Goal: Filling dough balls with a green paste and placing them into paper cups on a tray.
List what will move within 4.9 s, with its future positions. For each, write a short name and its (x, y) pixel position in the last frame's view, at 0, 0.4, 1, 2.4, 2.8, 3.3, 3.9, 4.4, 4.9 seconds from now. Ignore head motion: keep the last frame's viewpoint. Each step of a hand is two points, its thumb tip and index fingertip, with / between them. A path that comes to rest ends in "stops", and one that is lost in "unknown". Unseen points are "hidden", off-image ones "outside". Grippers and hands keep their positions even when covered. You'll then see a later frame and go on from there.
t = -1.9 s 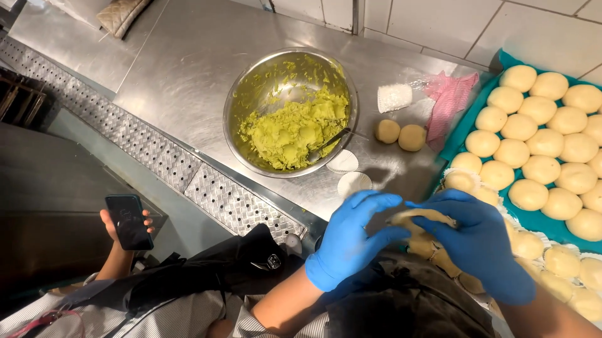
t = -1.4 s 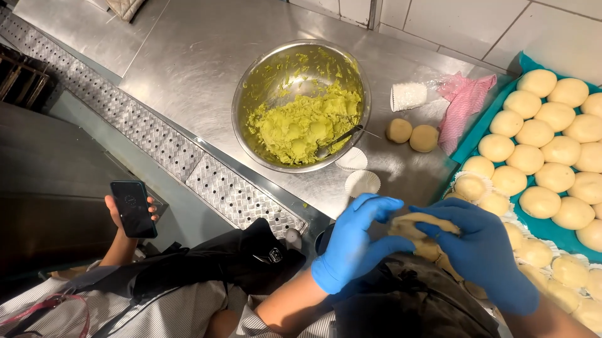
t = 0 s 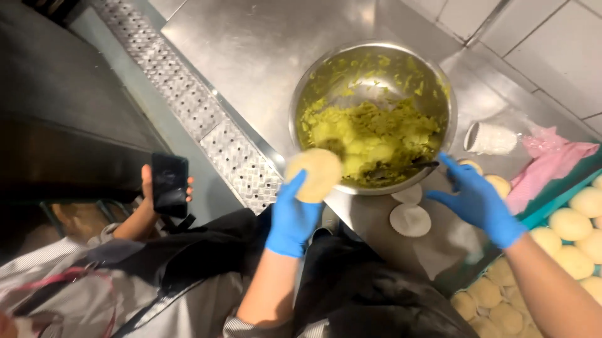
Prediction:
dough round with green filling: (314, 175) (281, 175) (302, 186) (303, 186) (305, 186) (328, 177) (368, 160) (364, 170) (419, 198)
metal spoon: (419, 165) (424, 164) (374, 133) (368, 126) (378, 131) (394, 139) (385, 166) (425, 152) (409, 154)
left hand: (301, 176)/(308, 160) (268, 176)/(273, 165) (277, 181)/(294, 172) (280, 180)/(298, 172) (281, 179)/(299, 173) (307, 169)/(326, 161) (365, 159)/(369, 144) (358, 170)/(365, 157) (412, 203)/(424, 183)
right hand: (436, 193)/(442, 155) (448, 167)/(434, 157) (390, 132)/(382, 132) (387, 107)/(382, 113) (395, 133)/(400, 141) (419, 145)/(417, 142) (427, 216)/(413, 181) (452, 169)/(442, 161) (443, 219)/(446, 190)

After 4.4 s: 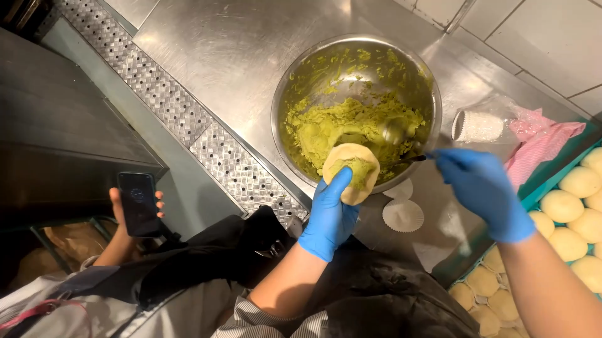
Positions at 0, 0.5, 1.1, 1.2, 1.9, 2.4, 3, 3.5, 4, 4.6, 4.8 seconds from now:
dough round with green filling: (352, 173) (409, 200) (383, 204) (371, 208) (446, 250) (492, 294) (492, 317) (493, 282) (509, 307) (512, 307) (507, 291)
metal spoon: (414, 146) (399, 150) stops
left hand: (345, 173)/(353, 158) (403, 205)/(414, 182) (372, 205)/(384, 182) (358, 206)/(373, 183) (445, 264)/(456, 241) (510, 328)/(521, 285) outside/(526, 318) (504, 293)/(524, 269) (519, 314)/(548, 286) (524, 310)/(545, 292) (523, 307)/(552, 286)
right hand: (443, 163)/(433, 154) (435, 219)/(436, 189) (412, 227)/(417, 185) (417, 225)/(405, 200) (485, 269)/(489, 252) (516, 302)/(520, 277) (501, 334)/(513, 319) (518, 304)/(521, 288) (522, 320)/(533, 315) (523, 320)/(536, 317) (519, 319)/(531, 306)

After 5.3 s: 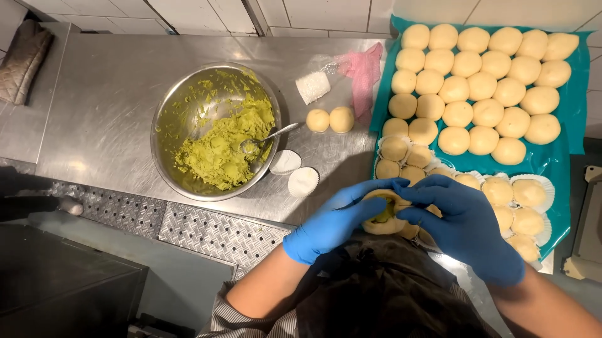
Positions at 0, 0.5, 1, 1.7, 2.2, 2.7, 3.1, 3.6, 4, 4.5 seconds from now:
dough round with green filling: (384, 211) (387, 210) (394, 205) (393, 218) (384, 194) (394, 215) (385, 217) (376, 223) (395, 227) (406, 212)
left hand: (378, 204)/(400, 185) (386, 211)/(405, 182) (381, 207)/(402, 181) (391, 215)/(407, 191) (389, 201)/(397, 171) (387, 212)/(403, 185) (393, 211)/(409, 188) (357, 177)/(398, 157) (347, 154)/(424, 164) (366, 175)/(422, 168)
right hand: (405, 215)/(405, 194) (407, 216)/(412, 206) (410, 216)/(419, 203) (406, 229)/(405, 202) (404, 210)/(410, 195) (404, 228)/(402, 193) (393, 235)/(399, 227) (385, 233)/(394, 228) (402, 233)/(401, 222) (416, 217)/(418, 211)

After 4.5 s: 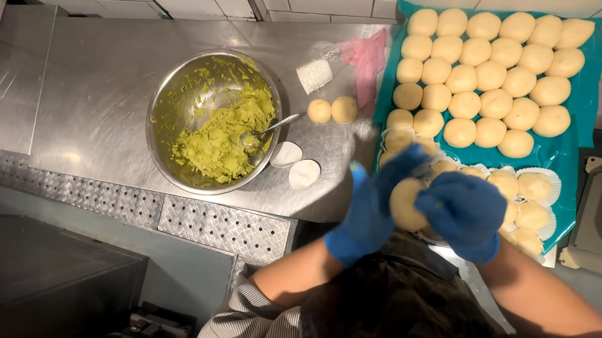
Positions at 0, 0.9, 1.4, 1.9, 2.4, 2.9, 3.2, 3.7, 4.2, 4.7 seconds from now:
dough round with green filling: (409, 204) (401, 210) (412, 214) (421, 217) hidden hidden hidden (430, 162) (403, 161) (407, 173)
small stack of white paper cups: (286, 154) (286, 154) (286, 154) (293, 155) (371, 172) (350, 183) (329, 167) (320, 150) stops
single white paper cup: hidden hidden hidden hidden hidden (365, 177) (377, 162) (372, 161) (387, 165) (400, 167)
left hand: (369, 165)/(427, 158) (376, 161)/(435, 180) (370, 167)/(400, 168) (294, 167)/(298, 162) (377, 192)/(374, 188) (353, 169)/(349, 170) (332, 154)/(323, 153) (359, 157)/(366, 142) (376, 157)/(396, 152) (394, 169)/(390, 156)
right hand: (419, 208)/(421, 202) (398, 221)/(410, 210) (406, 199)/(398, 169) (427, 183)/(407, 191) (383, 171)/(385, 181) (378, 162)/(393, 180) (398, 157)/(406, 165) (437, 141)/(419, 134) (394, 178)/(409, 136) (397, 202)/(415, 154)

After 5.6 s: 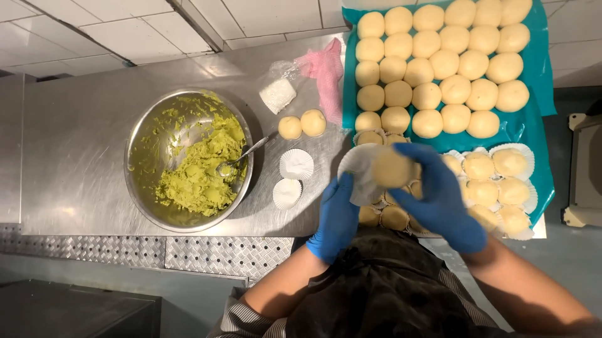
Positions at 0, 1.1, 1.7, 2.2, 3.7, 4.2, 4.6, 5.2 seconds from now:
dough round with green filling: (392, 167) (515, 163) (426, 148) (418, 153) (416, 140) stops
plain dough ball: (313, 123) (313, 123) (313, 123) (313, 123) (373, 144) (376, 169) (385, 176) (386, 180)
single white paper cup: (365, 174) (514, 165) (426, 147) (418, 151) (416, 138) stops
left hand: (352, 162)/(359, 154) (418, 185)/(415, 163) (422, 197)/(423, 169) (423, 197)/(422, 173) (361, 153)/(365, 140) (357, 170)/(361, 156) (367, 183)/(361, 159) (369, 180)/(369, 169)
right hand: (386, 189)/(406, 150) (529, 166)/(530, 153) (428, 147)/(432, 136) (420, 154)/(426, 145) (428, 148)/(419, 134) (393, 165)/(390, 153) (390, 168)/(390, 154) (378, 194)/(380, 153)

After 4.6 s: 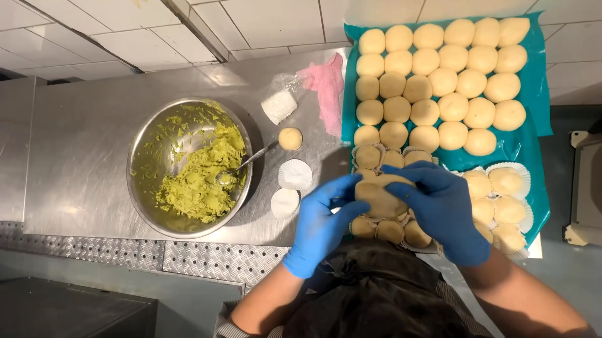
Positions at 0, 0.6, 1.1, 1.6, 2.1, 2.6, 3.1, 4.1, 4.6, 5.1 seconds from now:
metal spoon: (245, 163) (245, 163) (245, 163) (245, 163) (245, 163) (245, 163) (245, 163) (248, 173) (201, 176) (210, 165)
plain dough ball: (384, 195) (384, 200) (379, 195) (383, 204) (382, 206) (380, 202) (351, 213) (168, 270) (180, 247) (185, 247)
left hand: (366, 202)/(361, 178) (367, 200)/(367, 189) (368, 202)/(365, 188) (364, 209)/(360, 188) (362, 205)/(359, 195) (359, 208)/(354, 193) (329, 223)/(326, 208) (156, 273)/(175, 255) (165, 251)/(184, 236) (167, 246)/(186, 238)
right hand: (389, 187)/(390, 174) (376, 213)/(379, 173) (378, 204)/(377, 190) (383, 204)/(380, 189) (373, 220)/(372, 187) (370, 213)/(368, 186) (355, 217)/(362, 207) (265, 165)/(271, 156) (216, 167)/(215, 166) (215, 154)/(218, 165)

